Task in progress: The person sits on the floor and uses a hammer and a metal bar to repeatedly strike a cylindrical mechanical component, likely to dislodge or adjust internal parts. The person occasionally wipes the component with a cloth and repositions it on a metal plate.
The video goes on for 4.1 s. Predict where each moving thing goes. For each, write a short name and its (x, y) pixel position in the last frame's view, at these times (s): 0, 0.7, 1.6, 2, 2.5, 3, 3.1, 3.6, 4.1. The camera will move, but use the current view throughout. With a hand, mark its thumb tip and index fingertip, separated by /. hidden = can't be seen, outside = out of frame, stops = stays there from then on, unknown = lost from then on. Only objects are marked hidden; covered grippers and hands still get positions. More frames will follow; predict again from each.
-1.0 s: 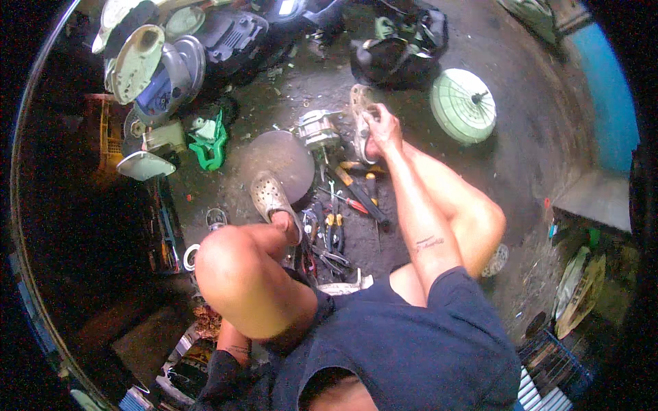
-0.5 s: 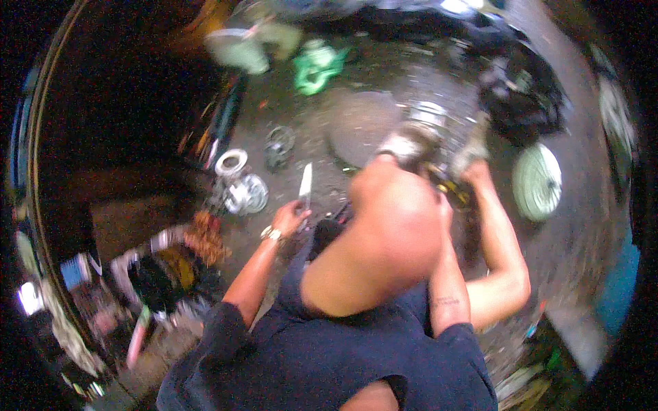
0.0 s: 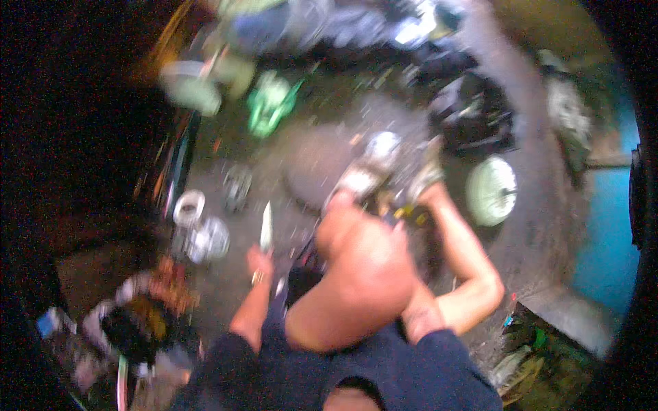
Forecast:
claw hammer with yellow and black handle: hidden (421, 206) (436, 203) (447, 175) (444, 191) (443, 198) (441, 198) (437, 178) (432, 175)
steel knife with pointed blade: (266, 230) (321, 161) (389, 142) (392, 142) stops
left hand: (281, 247)/(267, 245) (307, 188)/(301, 182) (368, 136)/(373, 134) (369, 136)/(375, 133) (373, 141)/(368, 137) (370, 137)/(377, 134) (374, 135)/(381, 132) (384, 130)/(380, 129) (382, 128)/(378, 127)
right hand: (389, 233)/(406, 226) (414, 225)/(421, 220) (429, 210)/(429, 211) (441, 184)/(438, 185) (439, 195)/(439, 194) (439, 200)/(438, 199) (437, 200)/(436, 198) (439, 182)/(437, 182) (438, 174)/(436, 178)

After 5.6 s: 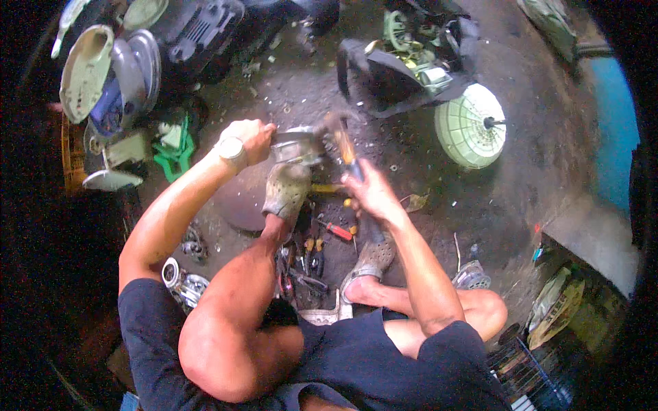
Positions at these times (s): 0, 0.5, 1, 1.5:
claw hammer with yellow and black handle: (350, 160) (552, 148) (515, 140) (429, 146)
right hand: (371, 164)/(369, 162) (500, 120)/(482, 131) (482, 150)/(486, 136) (419, 169)/(427, 152)

